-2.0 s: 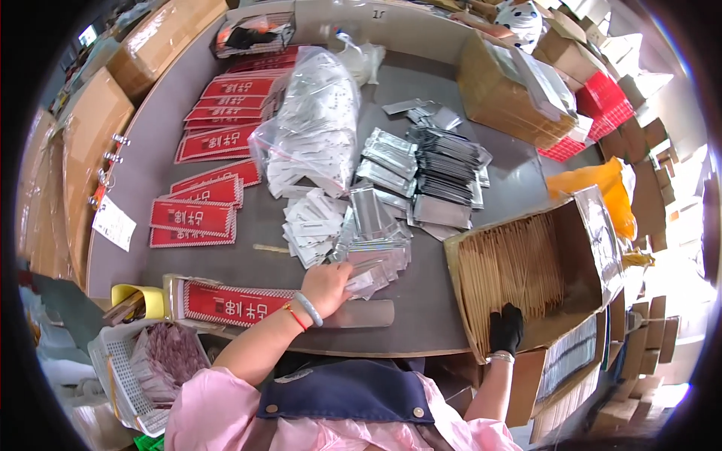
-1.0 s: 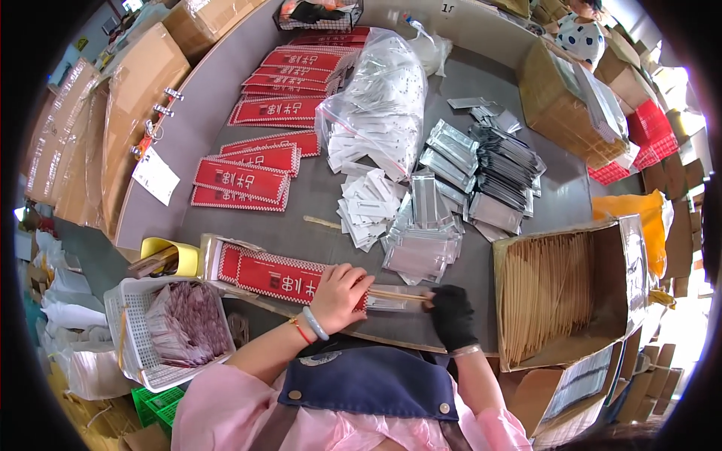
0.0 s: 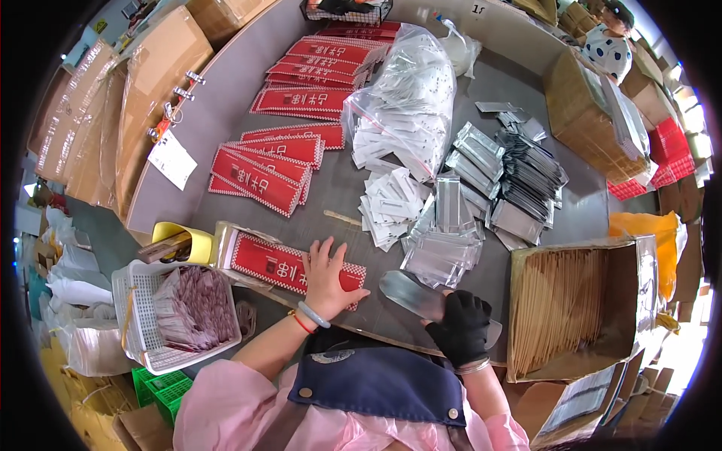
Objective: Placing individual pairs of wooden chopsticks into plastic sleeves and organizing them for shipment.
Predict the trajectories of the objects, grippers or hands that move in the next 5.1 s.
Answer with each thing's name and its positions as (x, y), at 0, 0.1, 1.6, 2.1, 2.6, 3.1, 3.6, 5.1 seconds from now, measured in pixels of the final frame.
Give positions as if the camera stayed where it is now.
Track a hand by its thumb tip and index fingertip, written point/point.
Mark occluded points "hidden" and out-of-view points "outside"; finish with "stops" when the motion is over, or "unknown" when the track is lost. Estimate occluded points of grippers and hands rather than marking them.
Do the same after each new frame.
flat metal guide blade: (434, 306) (433, 308) (413, 308) (413, 308) (413, 308) (429, 305) (442, 309) (412, 306)
red printed chopstick sleeve: (293, 269) (293, 269) (293, 269) (293, 269) (315, 277) (321, 280) (262, 168) (262, 168)
pair of wooden chopsticks: hidden hidden (568, 303) (463, 287) (398, 297) hidden hidden hidden
small white and silver packets: hidden hidden (421, 271) (397, 292) (400, 309) hidden hidden hidden
left hand: (364, 292)/(344, 245) (364, 293)/(344, 247) (410, 273)/(420, 258) (395, 297)/(394, 286) (374, 319)/(385, 284) (373, 310)/(393, 295) (360, 276)/(352, 237) (420, 268)/(422, 257)
right hand: (426, 326)/(445, 297) (424, 327)/(442, 298) (551, 337)/(555, 335) (488, 320)/(490, 308) (438, 317)/(438, 308) (400, 318)/(415, 290) (437, 326)/(457, 303) (541, 334)/(548, 329)

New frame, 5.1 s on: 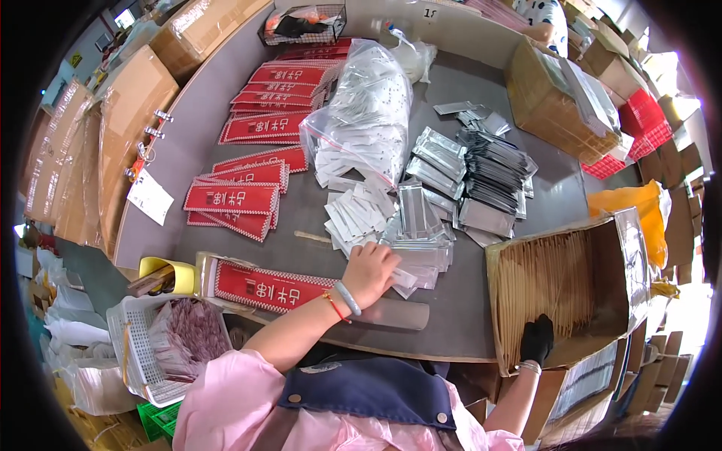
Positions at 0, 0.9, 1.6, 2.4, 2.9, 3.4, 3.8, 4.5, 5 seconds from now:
flat metal guide blade: (393, 313) (393, 313) (417, 302) (410, 318) (386, 316) stops
red printed chopstick sleeve: (279, 291) (286, 298) (261, 255) (225, 217) stops
red printed chopstick sleeve: hidden hidden (248, 289) (248, 289) (268, 290) (285, 294) stops
pair of wooden chopsticks: hidden hidden hidden hidden hidden hidden hidden (554, 284) (433, 280)
small white and silver packets: (400, 276) (371, 315) hidden hidden hidden hidden hidden hidden hidden
small white and silver packets: hidden hidden hidden hidden hidden hidden (362, 219) (407, 264) (389, 308)
left hand: (394, 276)/(394, 266) (354, 328)/(359, 293) (331, 287)/(332, 282) (347, 308)/(321, 266) (346, 308)/(320, 265) (355, 219)/(361, 203) (356, 225)/(355, 219) (396, 271)/(402, 253) (378, 313)/(377, 298)
right hand: (531, 324)/(538, 318) (422, 320)/(422, 311) (412, 328)/(426, 296) (405, 336)/(416, 304) (380, 333)/(390, 303) (482, 309)/(498, 292) (526, 325)/(535, 322) (540, 329)/(543, 325) (466, 318)/(464, 305)

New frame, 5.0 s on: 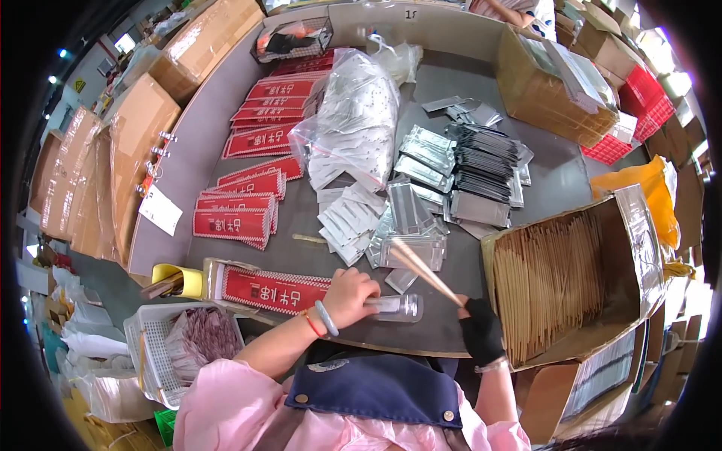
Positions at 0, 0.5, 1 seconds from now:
pair of wooden chopsticks: (429, 274) (380, 301) hidden
left hand: (376, 310)/(374, 295) (361, 325)/(362, 289) (358, 320)/(367, 311)
right hand: (464, 312)/(462, 299) (426, 312)/(422, 304) (392, 330)/(396, 298)

